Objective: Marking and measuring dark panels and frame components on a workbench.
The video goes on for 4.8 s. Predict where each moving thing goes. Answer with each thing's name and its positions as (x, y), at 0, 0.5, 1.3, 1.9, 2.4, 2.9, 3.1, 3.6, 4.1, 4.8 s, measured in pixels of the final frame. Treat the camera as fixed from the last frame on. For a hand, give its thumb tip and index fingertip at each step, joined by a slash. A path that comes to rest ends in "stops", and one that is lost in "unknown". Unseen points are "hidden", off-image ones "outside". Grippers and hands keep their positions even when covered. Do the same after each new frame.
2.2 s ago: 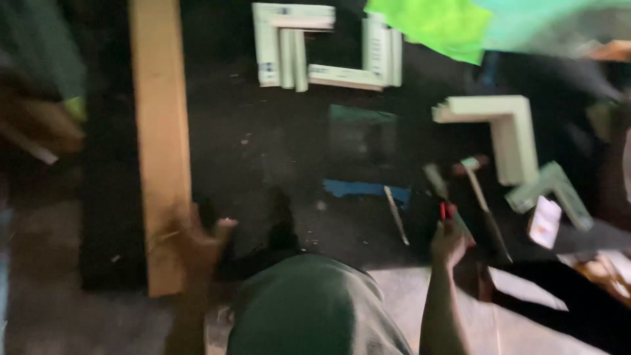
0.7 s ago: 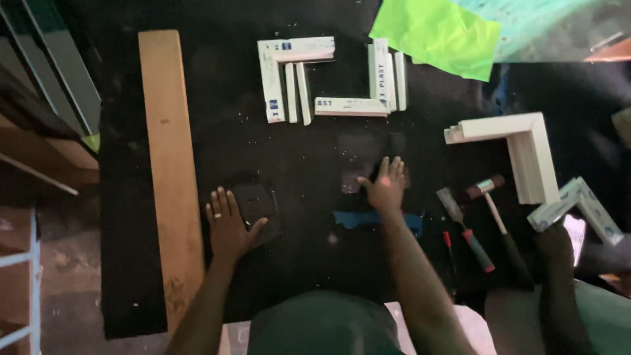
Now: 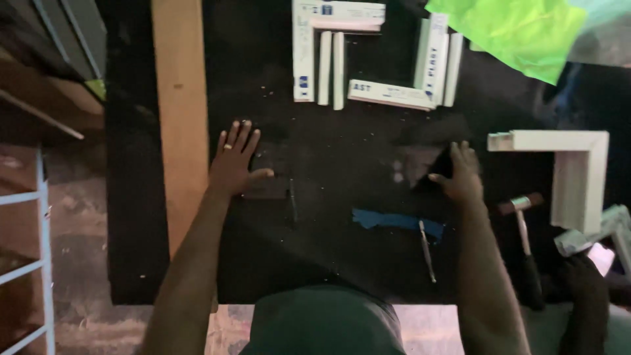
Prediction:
white L-shaped PVC frame corner: (422, 93) (422, 93) (397, 126) (340, 227) (328, 223) (321, 208) (318, 251) (310, 259) (298, 197) (290, 182)
dark glass pane: (258, 168) (247, 141) (248, 120) (240, 112) stops
dark glass pane: (432, 158) (444, 150) stops
left hand: (272, 170)/(251, 130) (278, 167)/(247, 140) (280, 155)/(248, 128) (297, 243)/(285, 227) (310, 272)/(301, 261) (271, 261)/(255, 240) (263, 264)/(252, 254) (245, 259)/(245, 252) (258, 253)/(232, 240) (283, 236)/(261, 229)
right hand: (431, 177)/(455, 142) (416, 131)/(439, 111) (363, 133)/(372, 115) (327, 237)/(344, 217) (323, 232)/(328, 211) (336, 246)/(352, 224) (340, 259)/(348, 253) (339, 255)/(339, 253) (323, 230)/(332, 208) (300, 168)/(310, 154)

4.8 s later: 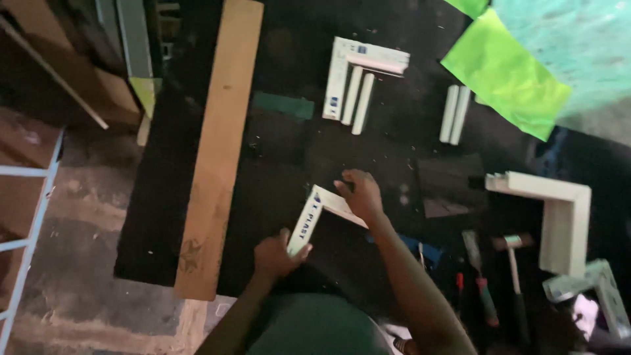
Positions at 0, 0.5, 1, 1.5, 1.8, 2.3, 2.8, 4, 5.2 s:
white L-shaped PVC frame corner: (319, 198) (318, 200) (317, 194) (314, 192) (314, 192) (314, 192) (328, 198) (312, 211) (307, 206)
dark glass pane: (281, 124) (271, 128) (273, 136) (279, 133) (284, 131) (366, 185) (374, 281) (353, 251) (357, 254)
left hand: (308, 247)/(287, 238) (308, 249)/(286, 236) (308, 244)/(287, 234) (295, 197)/(272, 175) (292, 201)/(269, 179) (279, 211)/(271, 201) (311, 256)/(294, 252) (322, 271)/(319, 278) (322, 271)/(312, 267)
right hand: (334, 185)/(343, 174) (289, 149)/(291, 99) (290, 152)/(292, 102) (293, 144)/(296, 102) (295, 130)/(307, 114) (400, 191)/(407, 195) (406, 302)/(399, 291) (353, 282)/(353, 274) (362, 296)/(383, 265)

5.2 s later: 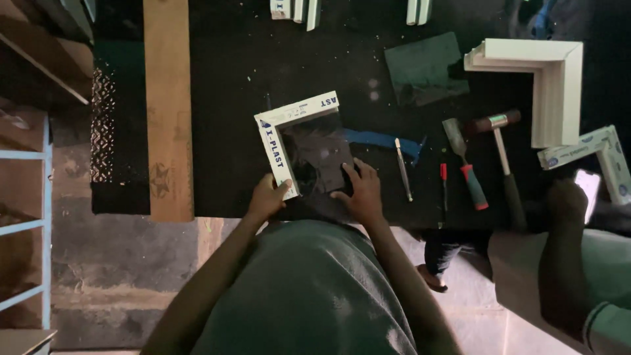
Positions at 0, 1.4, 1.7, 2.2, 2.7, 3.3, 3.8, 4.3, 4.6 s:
white L-shaped PVC frame corner: (267, 122) (272, 123) (273, 122) (274, 128) (274, 131) (271, 129) (273, 129) (277, 129) (273, 138)
left hand: (290, 180)/(285, 181) (308, 188)/(294, 159) (310, 181)/(299, 146) (306, 177)/(302, 133) (303, 181)/(302, 137) (299, 180)/(299, 138) (303, 180)/(299, 136) (299, 170)/(297, 138) (279, 181)/(300, 141)
right hand: (331, 197)/(346, 164) (335, 195)/(352, 162) (338, 195)/(352, 164) (336, 196)/(354, 163) (344, 186)/(361, 163) (356, 188)/(365, 176) (357, 190)/(368, 177) (387, 200)/(396, 195) (400, 209)/(410, 204)

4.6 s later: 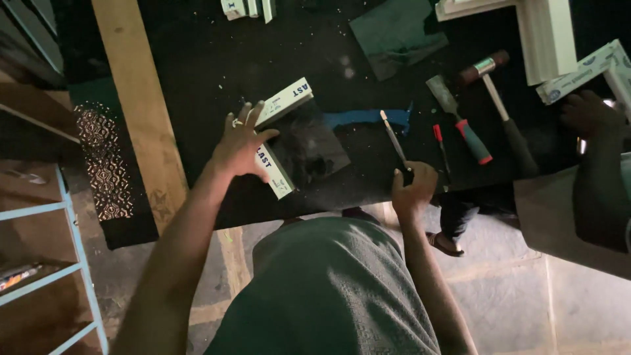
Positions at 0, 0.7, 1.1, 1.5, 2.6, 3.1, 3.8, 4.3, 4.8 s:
white L-shaped PVC frame corner: (248, 136) (225, 183) (228, 190) (232, 197) stops
dark glass pane: (302, 146) (274, 142) (272, 144) (269, 149) stops
pen with red cap: (443, 150) (443, 150) (448, 152) (436, 144) (325, 190) (310, 207) (329, 192) (324, 206) (317, 201)
left hand: (266, 178)/(275, 131) (270, 193)/(235, 171) (279, 195)/(240, 172) (289, 198)/(269, 164) (289, 194)/(268, 167) stops
right hand: (398, 173)/(407, 165) (416, 166)/(426, 161) (447, 162)/(459, 160) (437, 152)/(440, 141) (323, 194)/(320, 184) (306, 202)/(311, 192) (323, 194)/(321, 196) (320, 197)/(322, 188) (315, 197)/(316, 185)

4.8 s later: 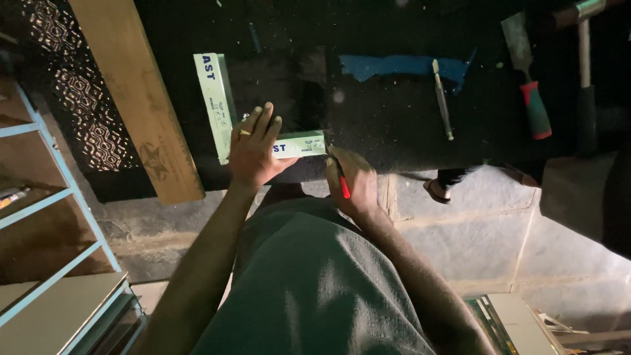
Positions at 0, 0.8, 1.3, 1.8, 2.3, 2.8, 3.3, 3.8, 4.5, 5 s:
white L-shaped PVC frame corner: (228, 150) (227, 149) (224, 153) (224, 154) (223, 150) (219, 153) (224, 149) (224, 147) (220, 142) (214, 137)
dark glass pane: (278, 92) (278, 92) (278, 92) (278, 92) (278, 92) (271, 92) (276, 91) (278, 91) (290, 76) (352, 60)
pen with red cap: (340, 176) (356, 157) (326, 100) (359, 92) (446, 93) (458, 87) stops
left hand: (298, 148)/(278, 120) (296, 149)/(276, 118) (295, 152)/(276, 121) (296, 151)/(274, 121) (297, 149)/(275, 116) (297, 154)/(269, 114) (232, 110)/(203, 104) (228, 102)/(212, 106) (223, 109)/(209, 109) (219, 109)/(206, 116)
right hand: (331, 162)/(333, 147) (345, 144)/(345, 131) (321, 88)/(326, 72) (348, 84)/(347, 83) (429, 104)/(448, 111) (326, 95)/(334, 87) (323, 94)/(327, 94) (326, 96)/(329, 90) (341, 82)/(338, 81) (394, 83)/(393, 78)

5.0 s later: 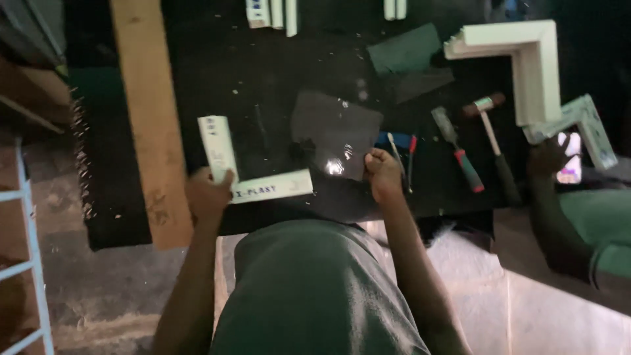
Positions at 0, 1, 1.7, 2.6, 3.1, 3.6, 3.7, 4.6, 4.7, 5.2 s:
white L-shaped PVC frame corner: (227, 189) (104, 200) (95, 209) (103, 189) stops
dark glass pane: (335, 137) (279, 166) (281, 168) (276, 162) (266, 156) (266, 146) (266, 146) hidden hidden hidden
long wooden plank: (149, 91) (149, 91) (149, 91) (154, 91) (172, 104) (210, 106) (224, 109) (266, 135) stops
left hand: (232, 171)/(220, 176) (77, 177)/(74, 191) (105, 200)/(93, 184) (208, 160)/(168, 145) (223, 171)/(186, 166) (258, 172)/(220, 170) (269, 176)/(235, 172) (278, 141)/(254, 118) (279, 139)/(256, 117) (283, 137)/(265, 116)
right hand: (367, 155)/(366, 152) (322, 178)/(324, 181) (318, 172)/(319, 170) (304, 179)/(315, 168) (264, 182)/(270, 145) (272, 203)/(282, 184) (275, 229)/(286, 209) (284, 241)/(292, 222) stops

